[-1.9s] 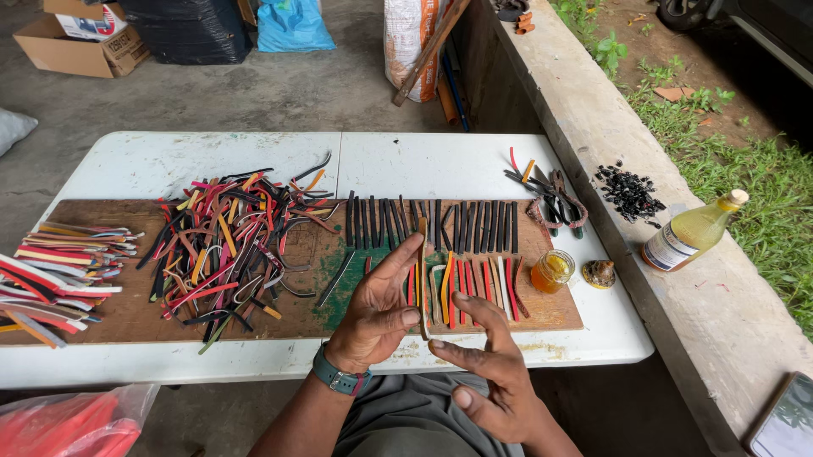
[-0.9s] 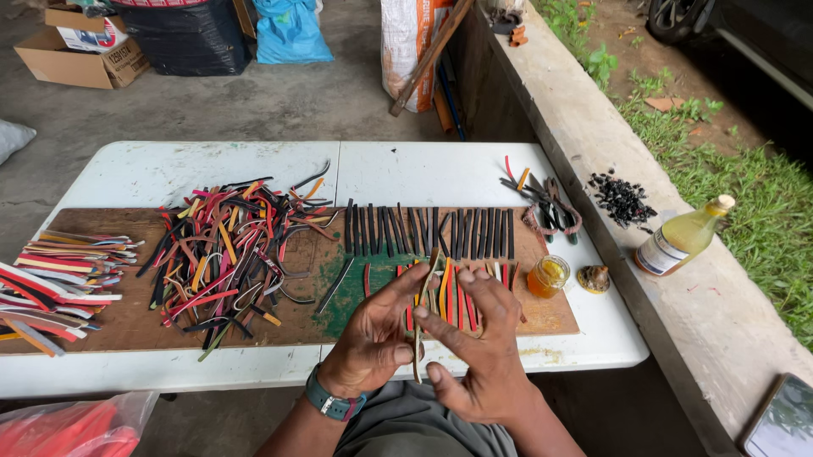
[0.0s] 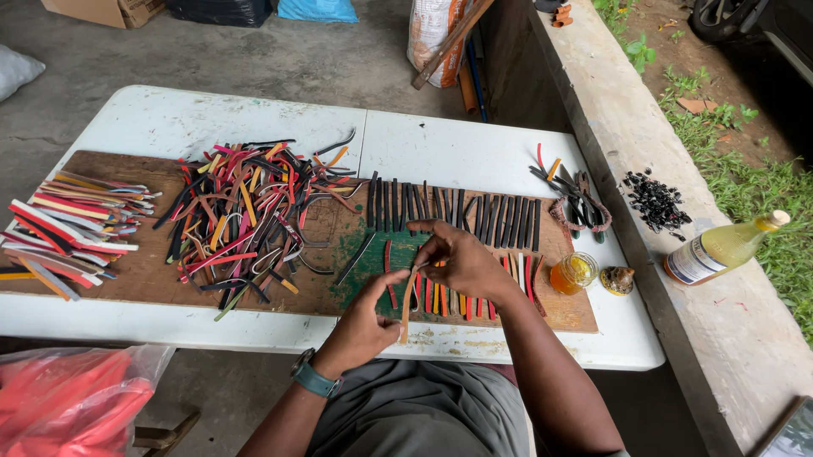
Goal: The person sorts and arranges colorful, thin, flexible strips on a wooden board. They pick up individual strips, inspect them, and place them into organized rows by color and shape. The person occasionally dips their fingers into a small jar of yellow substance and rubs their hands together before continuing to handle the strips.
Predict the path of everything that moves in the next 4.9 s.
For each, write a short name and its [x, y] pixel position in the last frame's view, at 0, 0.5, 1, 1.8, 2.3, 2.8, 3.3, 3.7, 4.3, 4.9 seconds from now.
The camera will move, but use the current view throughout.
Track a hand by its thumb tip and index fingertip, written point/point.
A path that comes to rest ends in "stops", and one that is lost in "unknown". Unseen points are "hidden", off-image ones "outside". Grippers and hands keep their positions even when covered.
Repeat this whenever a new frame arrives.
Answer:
tan leather strip: [408, 302] [402, 280] [410, 267] stops
yellow leather strip: hidden hidden hidden hidden [204, 172] [402, 246] [456, 306] [461, 319] [453, 316] [452, 312]
left hand: [398, 325]/[406, 272] [401, 304]/[394, 260] [275, 288]/[262, 267] [239, 200]/[230, 201] [206, 194]/[202, 194] [394, 261]/[397, 243] [452, 303]/[460, 268] [455, 314]/[471, 273] [449, 308]/[464, 270] [447, 306]/[460, 270]
right hand: [426, 278]/[410, 225] [411, 245]/[398, 219] [401, 250]/[394, 211] [576, 289]/[592, 253] [567, 292]/[576, 268] [580, 301]/[595, 276] [526, 346]/[503, 280] [511, 341]/[495, 274] [485, 351]/[481, 301] [484, 364]/[477, 311]

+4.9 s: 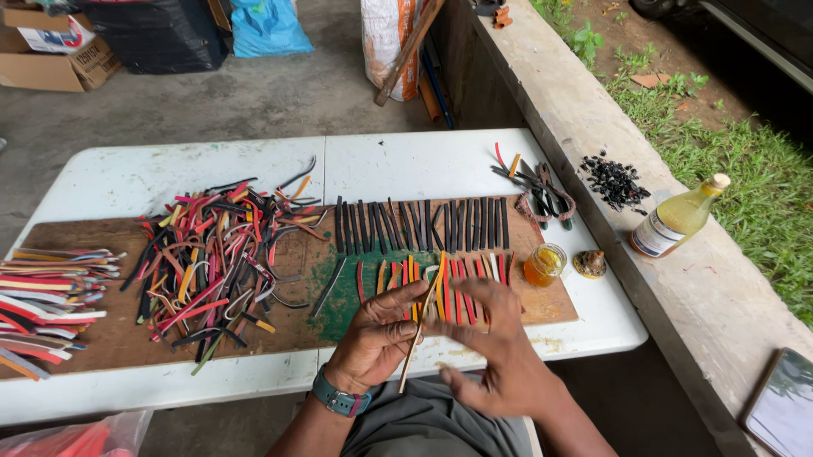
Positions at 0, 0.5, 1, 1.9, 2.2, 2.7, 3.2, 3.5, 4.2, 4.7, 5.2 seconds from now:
yellow leather strip: [418, 331] [423, 325] [420, 321] [410, 308] [406, 322] [344, 308] [340, 320] [344, 308] [337, 297] stops
left hand: [412, 326]/[421, 288] [411, 334]/[422, 291] [409, 330]/[419, 287] [400, 342]/[415, 272] [400, 354]/[413, 281] [347, 333]/[347, 284] [342, 337]/[342, 292] [311, 339]/[300, 311] [215, 305]/[216, 296] [171, 266]/[171, 261] [285, 245]/[277, 240]
right hand: [450, 380]/[436, 327] [445, 367]/[441, 307] [441, 382]/[427, 323] [425, 424]/[409, 367] [425, 376]/[421, 324] [442, 300]/[451, 256] [348, 284]/[334, 245] [351, 271]/[336, 244] [415, 286]/[414, 252] [535, 285]/[537, 266] [555, 283]/[556, 269]

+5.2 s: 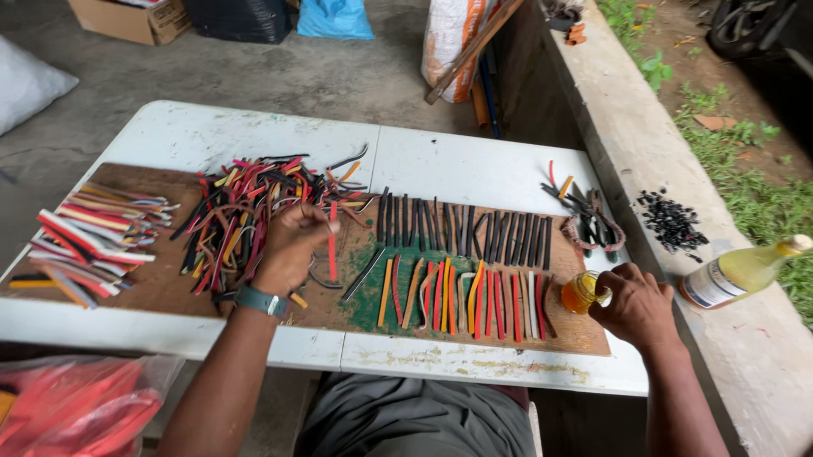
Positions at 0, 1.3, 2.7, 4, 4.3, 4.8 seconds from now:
red leather strip: [333, 241] [450, 346] [454, 326] [452, 318] [453, 311] [460, 299]
left hand: [333, 228]/[326, 222] [446, 324]/[459, 285] [442, 308]/[444, 284] [438, 323]/[448, 269] [436, 320]/[446, 263] [445, 331]/[452, 253]
right hand: [596, 309]/[599, 295] [489, 355]/[489, 296] [458, 361]/[489, 302] [472, 377]/[461, 324] [471, 389]/[464, 334] [470, 394]/[464, 344]

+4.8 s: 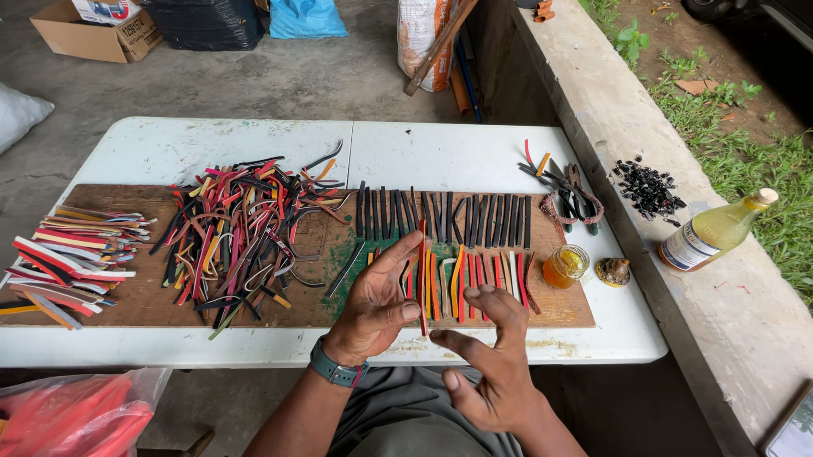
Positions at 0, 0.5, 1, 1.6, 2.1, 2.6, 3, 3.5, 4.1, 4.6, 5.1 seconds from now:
red leather strip: [423, 278] [428, 283] [429, 296] [414, 348] [359, 292] [351, 286] stops
pale gray leather strip: hidden hidden hidden hidden hidden hidden hidden hidden [345, 244] [436, 303] [451, 315]
left hand: [416, 311]/[422, 235] [418, 320]/[431, 236] [415, 333]/[430, 246] [403, 370]/[425, 308] [352, 317]/[338, 280] [349, 304]/[334, 276] [244, 266]/[235, 256] [278, 267]/[269, 264] [337, 275]/[332, 256] [429, 320]/[428, 311] [438, 332]/[445, 311]
right hand: [445, 370]/[436, 323] [454, 388]/[435, 343] [450, 379]/[436, 328] [432, 313]/[427, 249] [368, 268]/[363, 232] [358, 255]/[345, 225] [389, 254]/[393, 217] [481, 282]/[495, 259] [438, 288]/[457, 240] [443, 276]/[473, 227] [565, 281]/[574, 252]

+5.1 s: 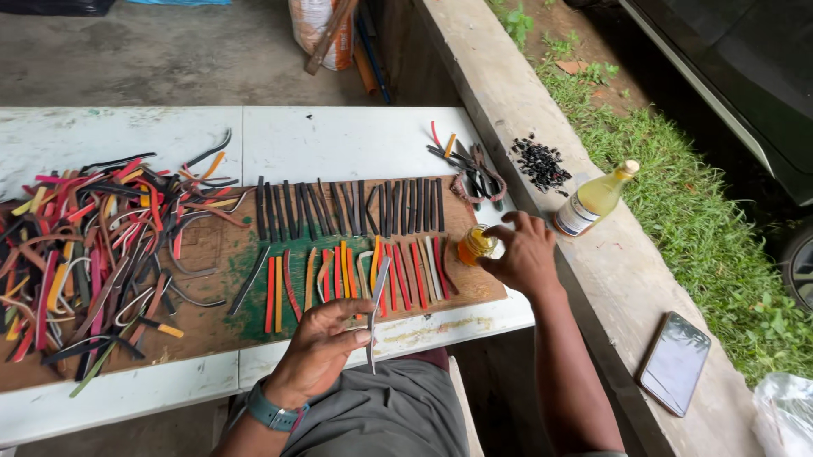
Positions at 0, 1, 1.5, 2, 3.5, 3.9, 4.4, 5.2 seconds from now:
pale gray leather strip: [373, 314] [370, 332] [370, 340] [363, 335] [357, 316] [361, 296] [355, 286] [345, 286]
left hand: [361, 334]/[367, 310] [363, 326]/[376, 277] [360, 332]/[377, 278] [355, 326]/[370, 275] [349, 315]/[349, 278] [351, 298]/[343, 271] [346, 312]/[350, 270] [335, 311]/[338, 266]
right hand: [480, 263]/[486, 235] [457, 332]/[441, 270] [404, 350]/[396, 281] [394, 376]/[379, 321] [482, 260]/[484, 240] [478, 259]/[485, 239] [401, 354]/[375, 294] [374, 360]/[368, 315]

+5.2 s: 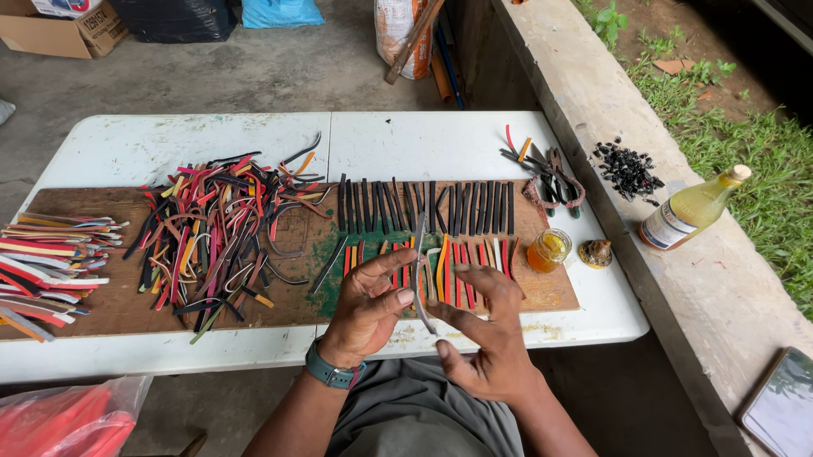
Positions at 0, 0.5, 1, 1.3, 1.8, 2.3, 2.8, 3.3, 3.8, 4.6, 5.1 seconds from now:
pale gray leather strip: [417, 277] [415, 266] [414, 267] [420, 262] [417, 281] [410, 298] [303, 291] [326, 301] [317, 287] stops
black strip with pale edge: [328, 265] [328, 265] [328, 265] [328, 265] [328, 265] [328, 265] [328, 265] [328, 265] [335, 258] [285, 250] [328, 249]
left hand: [407, 297]/[412, 257] [413, 305]/[410, 243] [412, 308]/[411, 234] [411, 320]/[416, 244] [417, 331]/[414, 256] [408, 341]/[413, 268] [309, 321]/[308, 266] [325, 324]/[336, 274] [333, 275]/[321, 269] [284, 264]/[280, 259] [326, 263]/[321, 252]
right hand: [442, 346]/[438, 304] [466, 354]/[425, 297] [436, 367]/[432, 318] [434, 365]/[430, 314] [450, 322]/[461, 283] [440, 322]/[431, 284] [456, 279]/[466, 231] [333, 265]/[333, 217] [334, 255]/[327, 217] [337, 246]/[321, 220] [339, 245]/[326, 221]

